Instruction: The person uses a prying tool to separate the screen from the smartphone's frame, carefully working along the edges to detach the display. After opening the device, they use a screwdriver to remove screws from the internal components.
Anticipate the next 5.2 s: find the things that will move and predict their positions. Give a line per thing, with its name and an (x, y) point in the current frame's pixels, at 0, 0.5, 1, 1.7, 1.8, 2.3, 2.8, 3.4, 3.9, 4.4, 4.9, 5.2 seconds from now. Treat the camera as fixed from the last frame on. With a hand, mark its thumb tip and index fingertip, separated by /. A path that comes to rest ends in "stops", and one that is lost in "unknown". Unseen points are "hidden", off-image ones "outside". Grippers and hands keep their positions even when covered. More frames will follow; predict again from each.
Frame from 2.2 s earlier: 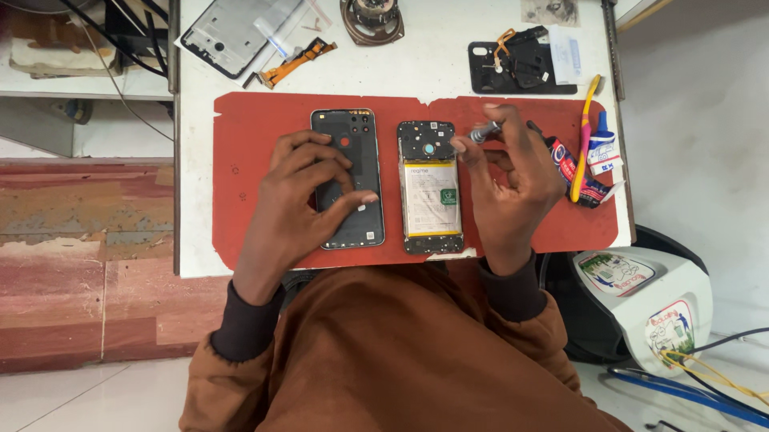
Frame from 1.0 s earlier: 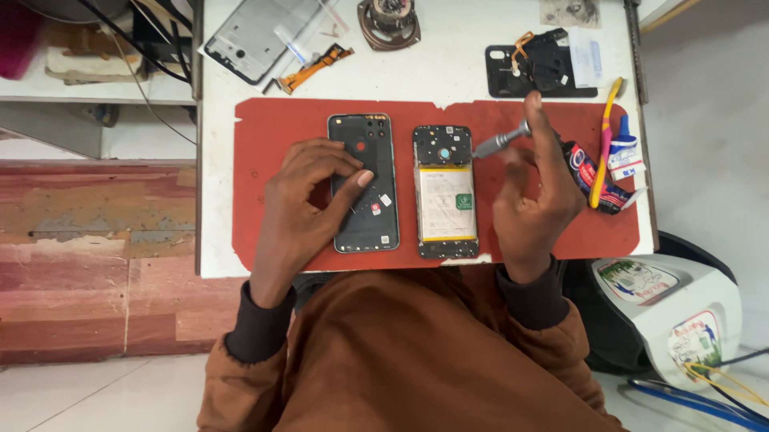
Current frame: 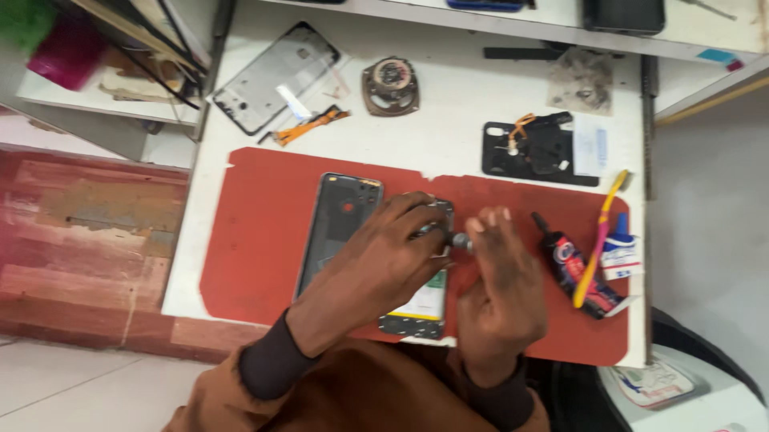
silver precision screwdriver: (460, 241) (481, 224) (542, 188) (540, 175) (537, 176) (529, 185) (532, 170) (522, 172) (502, 174) (510, 183) (502, 178) (496, 174)
left hand: (447, 264)/(443, 243) (453, 235)/(450, 211) (487, 218)/(478, 187) (477, 192)/(474, 163) (476, 201)/(474, 173) (494, 202)/(489, 157) (490, 210)/(481, 176) (403, 219)/(394, 209) (403, 221)/(398, 206) (464, 211)/(482, 163) (458, 212)/(473, 171) (454, 206)/(476, 170)
right hand: (491, 250)/(481, 213) (493, 233)/(501, 201) (542, 193)/(572, 167) (558, 176)/(572, 149) (548, 176)/(567, 147) (549, 204)/(557, 160) (522, 174)/(572, 138) (512, 181)/(569, 143) (483, 186)/(521, 148) (507, 190)/(526, 152) (536, 174)/(524, 141) (529, 171)/(518, 138)

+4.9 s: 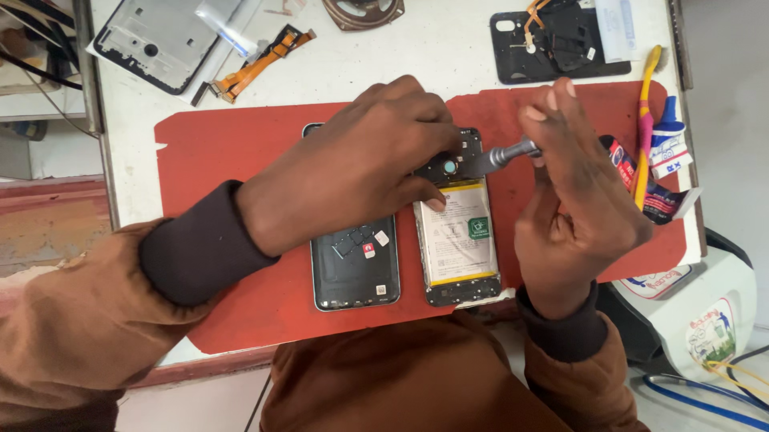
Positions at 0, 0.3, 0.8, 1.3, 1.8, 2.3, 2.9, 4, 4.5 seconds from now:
silver precision screwdriver: (499, 157) (490, 152) (499, 151) (492, 153) (491, 156) (507, 150) (508, 142) (480, 149) (460, 163)
left hand: (441, 206)/(457, 148) (435, 199)/(461, 147) (407, 128)/(430, 119) (418, 142)/(414, 120) (418, 155)/(422, 133) (427, 189)/(449, 159) (415, 183)/(437, 157) (359, 240)/(364, 211) (377, 193)/(383, 174)
right hand: (543, 145)/(532, 103) (533, 142)/(523, 99) (507, 155)/(540, 109) (487, 159)/(537, 114) (507, 147)/(533, 110) (482, 168)/(545, 113) (484, 157)/(560, 95) (458, 168)/(530, 97) (436, 172)/(489, 120)

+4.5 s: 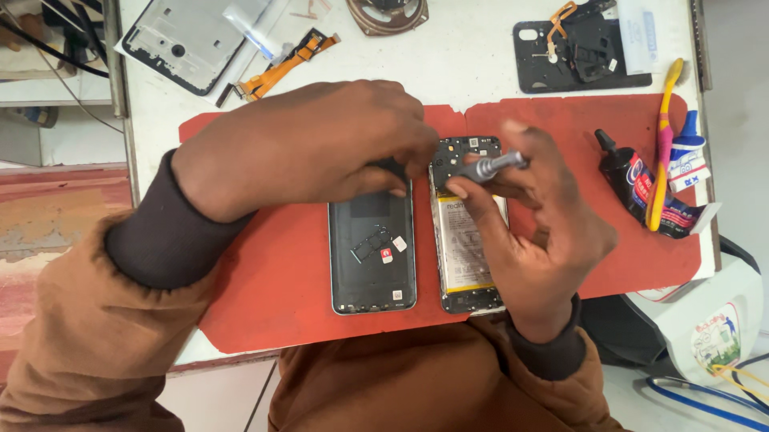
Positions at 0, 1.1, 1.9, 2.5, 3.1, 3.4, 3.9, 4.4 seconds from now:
silver precision screwdriver: (487, 168) (486, 174) (486, 177) (482, 173) (495, 162) (527, 168) (561, 142) (573, 110)
left hand: (399, 195)/(406, 177) (406, 185)/(413, 161) (407, 178)/(427, 155) (415, 174)/(430, 160) (416, 186)/(419, 170) (425, 199)/(431, 177) (385, 230)/(393, 213) (415, 218)/(429, 200)
right hand: (460, 176)/(519, 127) (509, 174)/(542, 135) (521, 177)/(538, 138) (519, 167)/(536, 133) (477, 173)/(554, 120) (513, 174)/(621, 138) (544, 158)/(642, 110) (563, 114)/(645, 54)

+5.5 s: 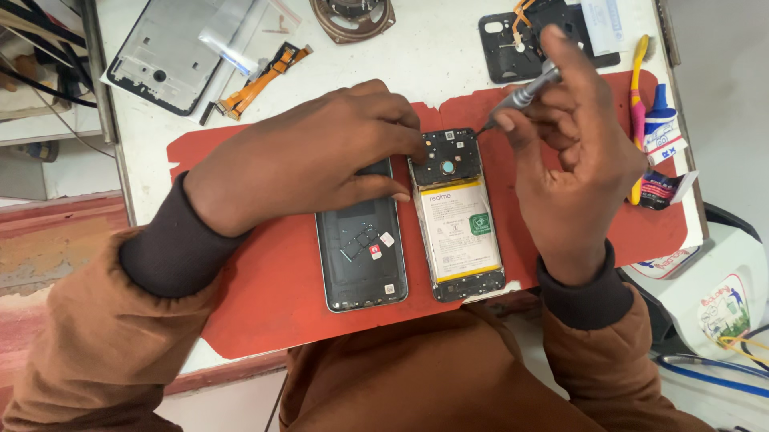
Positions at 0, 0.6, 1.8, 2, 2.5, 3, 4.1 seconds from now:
silver precision screwdriver: (523, 97) (514, 107) (520, 109) (520, 108) (524, 111) (522, 110) (542, 125)
left hand: (401, 199)/(420, 155) (403, 184)/(411, 125) (405, 195)/(412, 129) (402, 192)/(414, 133) (387, 184)/(398, 131) (359, 148)/(399, 124) (422, 171)/(419, 152)
right hand: (505, 108)/(557, 51) (554, 103)/(555, 54) (533, 102)/(565, 67) (525, 111)/(565, 67) (547, 103)/(575, 58) (539, 105)/(573, 66) (520, 142)/(623, 79)

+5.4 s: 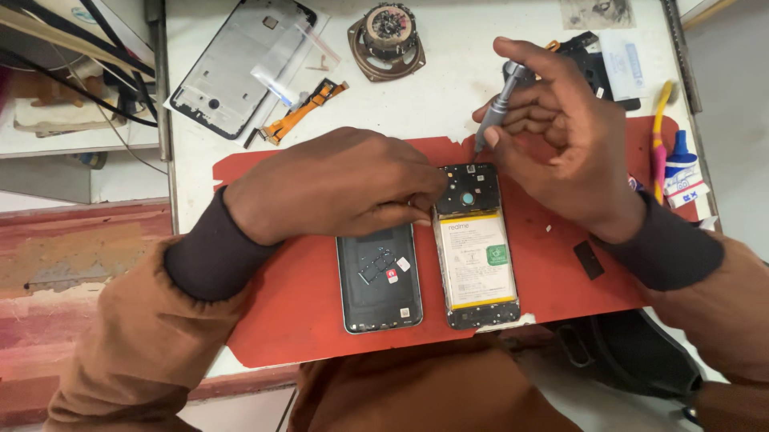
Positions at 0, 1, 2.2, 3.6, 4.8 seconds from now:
silver precision screwdriver: (499, 106) (507, 153) (501, 161) (499, 143) (512, 141)
left hand: (420, 220)/(409, 205) (415, 202)/(429, 182) (420, 198)/(436, 182) (414, 118)/(393, 115) (404, 99)/(393, 90)
right hand: (487, 136)/(505, 47) (497, 170)/(520, 127) (508, 159)/(508, 144) (500, 146)/(503, 117) (525, 122)/(519, 98)

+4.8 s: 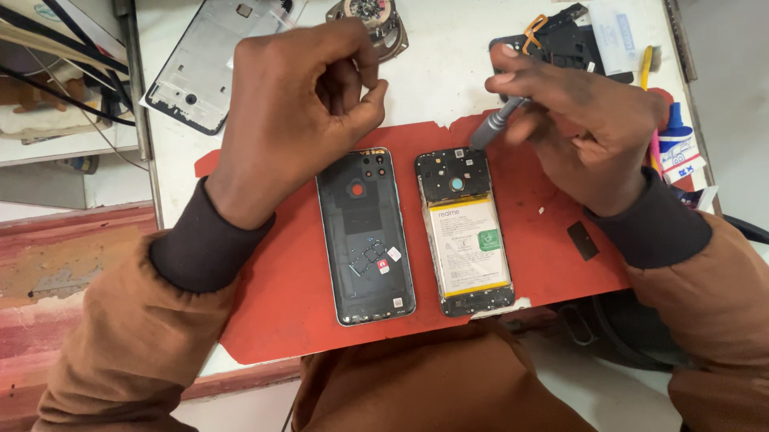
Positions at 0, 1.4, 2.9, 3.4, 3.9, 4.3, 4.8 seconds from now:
silver precision screwdriver: (496, 121) (486, 125) (479, 112) (516, 80) (497, 80) (496, 86) (493, 106)
left hand: (378, 83)/(364, 74) (430, 169)/(423, 138) (428, 173)/(433, 150) (447, 165)/(427, 154) (374, 235)/(379, 221) (359, 254)/(367, 228) (391, 218)/(380, 194)
right hand: (510, 100)/(500, 74) (529, 104)/(489, 88) (491, 122)/(480, 67) (507, 95)/(555, 18) (495, 97)/(514, 26) (486, 103)/(502, 37) (481, 119)/(495, 85)

